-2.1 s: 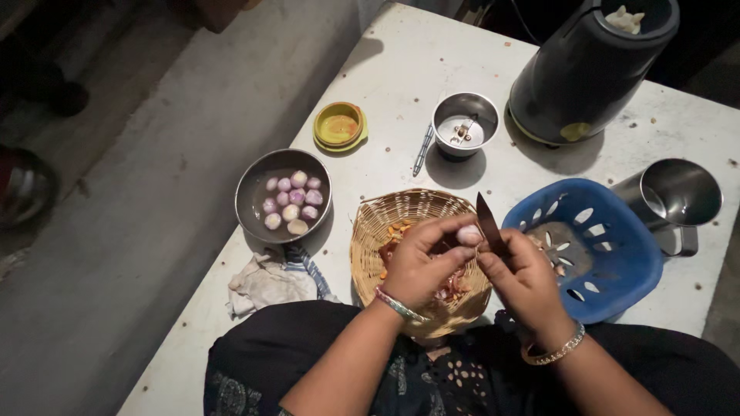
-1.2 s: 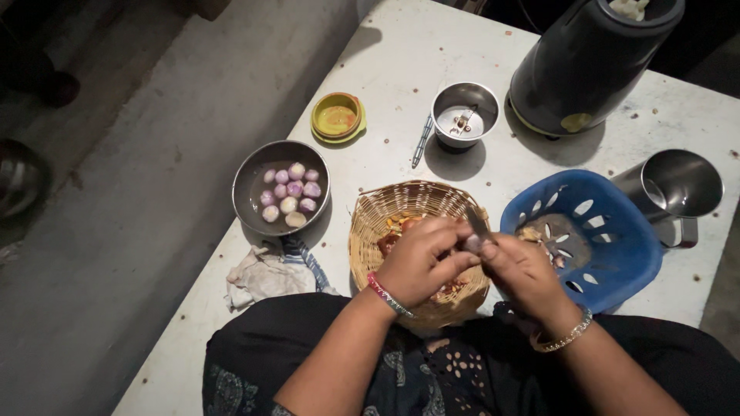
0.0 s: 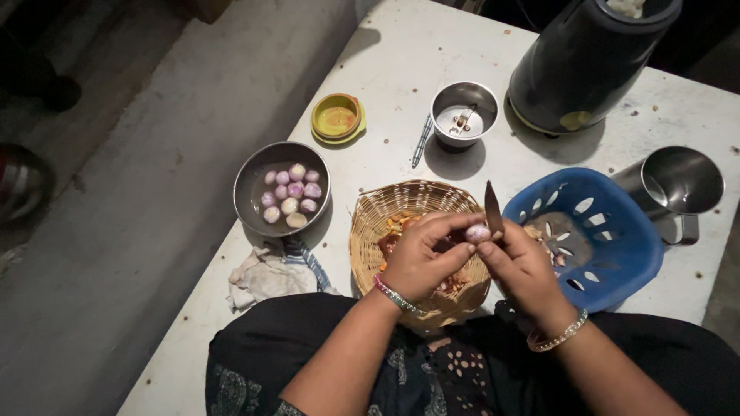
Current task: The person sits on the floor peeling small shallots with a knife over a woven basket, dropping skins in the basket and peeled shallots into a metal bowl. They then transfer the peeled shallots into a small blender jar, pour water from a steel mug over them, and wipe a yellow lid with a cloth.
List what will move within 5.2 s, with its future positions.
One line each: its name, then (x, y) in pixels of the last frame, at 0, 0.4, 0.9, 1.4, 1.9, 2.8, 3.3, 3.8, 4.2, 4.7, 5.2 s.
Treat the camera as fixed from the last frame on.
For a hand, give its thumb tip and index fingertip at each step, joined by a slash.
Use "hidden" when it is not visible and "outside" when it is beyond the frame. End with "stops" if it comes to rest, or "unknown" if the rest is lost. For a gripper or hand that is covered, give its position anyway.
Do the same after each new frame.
small kitchen knife: (495, 220) (485, 236) (490, 238) (479, 228) (488, 225) (503, 220) (494, 222) (492, 221) (495, 217) (478, 222) (486, 211)
left hand: (470, 249)/(476, 222) (469, 248)/(473, 226) (472, 245)/(473, 216) (466, 238)/(478, 222) (464, 228)/(472, 206) (482, 244)/(479, 221) (479, 244)/(474, 221) (479, 238)/(474, 225) (471, 232)/(480, 217) (473, 236)/(479, 224) (471, 230)/(478, 217)
right hand: (490, 250)/(480, 233) (482, 251)/(485, 258) (473, 257)/(505, 259) (478, 244)/(464, 235) (480, 264)/(481, 249) (494, 237)/(478, 230) (490, 232)/(471, 229) (493, 235)/(472, 236) (487, 241)/(485, 233) (478, 239)/(471, 234) (495, 228)/(481, 243)

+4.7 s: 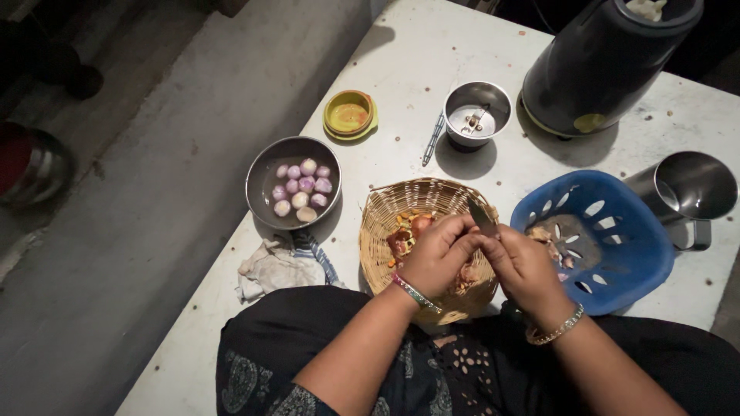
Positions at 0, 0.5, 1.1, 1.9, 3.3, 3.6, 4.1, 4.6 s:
small kitchen knife: (486, 224) (493, 214) (458, 266) (496, 219) (490, 222) (500, 212) (499, 225) (481, 227)
small purple shallot: (475, 231) (480, 229) (471, 216) (483, 226) (477, 233) (484, 228) (467, 224) (394, 179)
left hand: (480, 238)/(486, 227) (479, 232)/(485, 220) (468, 215)/(478, 205) (476, 233)/(486, 215) (482, 248)/(474, 228) (483, 245)/(490, 217) (479, 237)/(467, 215) (398, 188)/(395, 180)
right hand: (485, 241)/(477, 236) (502, 231)/(488, 246) (468, 270)/(474, 263) (486, 238)/(484, 236) (492, 235)/(475, 237) (503, 232)/(485, 236) (503, 242)/(486, 239) (503, 231)/(487, 230)

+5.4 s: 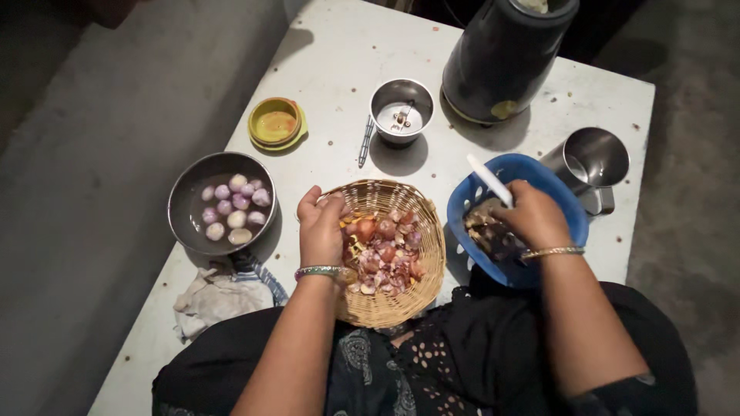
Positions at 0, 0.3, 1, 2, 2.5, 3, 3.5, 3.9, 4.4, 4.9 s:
small kitchen knife: (493, 183) (480, 190) hidden (420, 253) (414, 258) (412, 228) (426, 209) (434, 223) (419, 241) (420, 246)
piece of ginger: (480, 216) (461, 217) (419, 218) (415, 232) (407, 231) (313, 205) (373, 199) (419, 218) (421, 224) (420, 227)
left hand: (338, 198)/(320, 191) (349, 192)/(329, 184) (413, 217)/(419, 206) (401, 214)/(420, 220) (391, 212)/(412, 214) (300, 202)/(312, 198) (362, 201)/(370, 190) (410, 215)/(424, 204) (410, 215)/(427, 210) (409, 214)/(424, 210)
right hand: (490, 213)/(503, 197) (475, 219)/(490, 195) (428, 219)/(427, 214) (411, 256)/(435, 240) (416, 256)/(432, 246) (418, 247)/(422, 232) (433, 226)/(425, 210) (419, 241)/(431, 225) (423, 243)/(442, 235) (426, 240)/(441, 236)

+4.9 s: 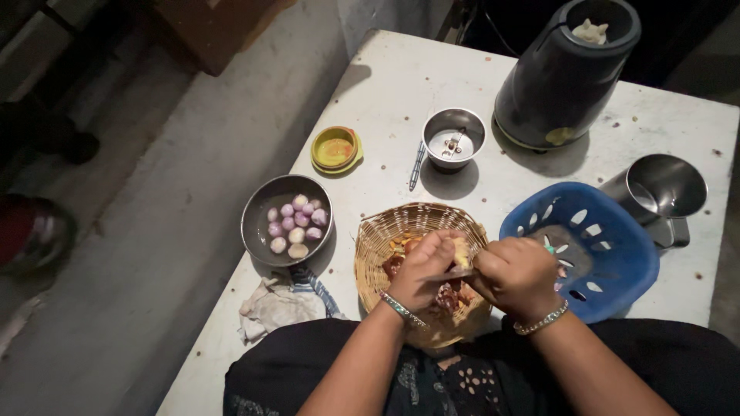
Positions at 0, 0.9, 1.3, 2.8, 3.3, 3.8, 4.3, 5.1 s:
small kitchen knife: (460, 274) (454, 272) (469, 262) (468, 240) (454, 263) (459, 243) (455, 250) (475, 238)
piece of ginger: (460, 253) (459, 253) (452, 243) (456, 249) (444, 246) (457, 252) (459, 247) (453, 240)
left hand: (450, 240)/(465, 236) (450, 239)/(454, 238) (440, 235)/(459, 226) (450, 247)/(459, 238) (433, 233)/(447, 221) (449, 242)/(468, 233) (445, 244)/(464, 238) (446, 248)/(448, 225)
right hand: (466, 268)/(482, 265) (458, 275)/(477, 265) (454, 273)/(484, 261) (460, 261)/(460, 244) (449, 278)/(465, 271) (449, 274)/(473, 251) (451, 276)/(479, 253) (471, 248)/(478, 245)

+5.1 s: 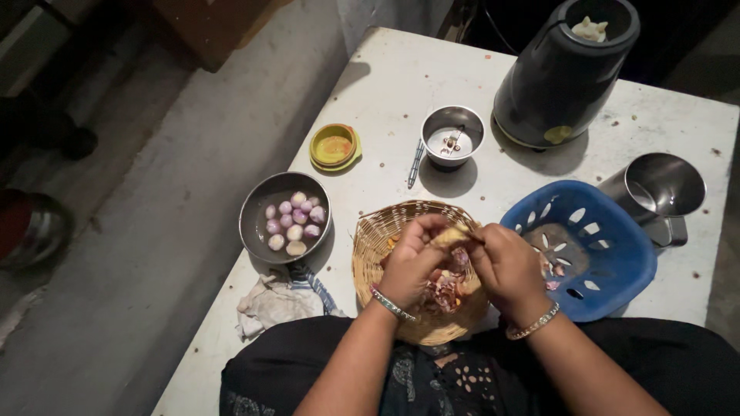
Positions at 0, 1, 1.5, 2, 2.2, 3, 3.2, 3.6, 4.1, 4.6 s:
small kitchen knife: (473, 235) (467, 230) (459, 229) (453, 240) (444, 227) (435, 243) (447, 236) (440, 243) (444, 250) (457, 220)
piece of ginger: (451, 237) (452, 241) (445, 234) (441, 240) (440, 238) (433, 226) (438, 231) (440, 229) (440, 238) (442, 228)
left hand: (444, 245)/(446, 222) (455, 260)/(458, 222) (445, 243)/(452, 221) (436, 231)/(445, 228) (437, 230)/(447, 227) (423, 219)/(436, 214) (431, 230)/(440, 217) (430, 216)/(436, 214) (433, 224)/(440, 225) (433, 214)/(443, 216)
right hand: (469, 245)/(476, 242) (460, 250)/(467, 247) (455, 246)/(455, 239) (435, 258)/(454, 251) (435, 254)/(444, 242) (434, 248)/(447, 244) (428, 252)/(444, 238) (435, 247)/(449, 246) (428, 255)/(449, 248) (440, 244)/(458, 237)

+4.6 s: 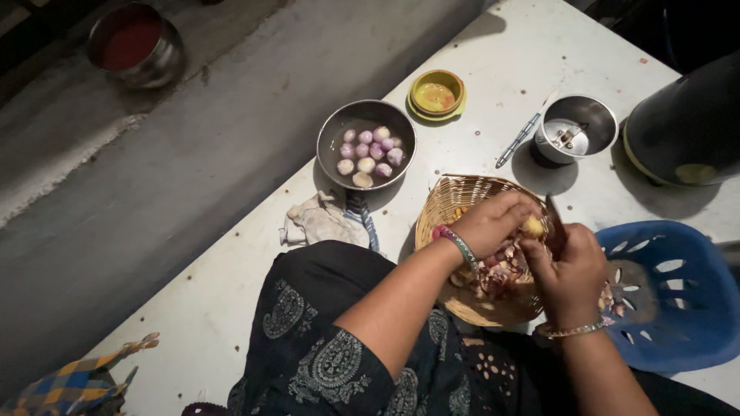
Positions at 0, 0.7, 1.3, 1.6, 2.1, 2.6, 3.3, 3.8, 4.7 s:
small kitchen knife: (556, 224) (548, 220) (549, 203) (546, 188) (540, 160) (531, 181) (490, 212) (428, 223) (418, 252)
piece of ginger: (532, 226) (536, 222) (508, 204) (496, 196) hidden hidden hidden (414, 244) (418, 256)
woven wicker basket: (484, 250) (484, 250) (484, 250) (497, 247) (489, 260) (489, 260) (431, 254) (394, 274) (394, 274)
left hand: (530, 208)/(537, 214) (533, 209)/(534, 213) (511, 182)/(512, 188) (486, 181)/(488, 182) (522, 174)/(516, 178) (521, 201)/(508, 208) (404, 237)/(402, 238) (406, 242)/(403, 231) (406, 247)/(418, 245)
right hand: (527, 240)/(548, 241) (533, 232)/(541, 236) (534, 235)/(548, 221) (532, 222)/(529, 228) (529, 204)/(537, 197) (526, 215)/(528, 217) (490, 241)/(504, 239) (426, 255)/(425, 245) (399, 275)/(423, 263)

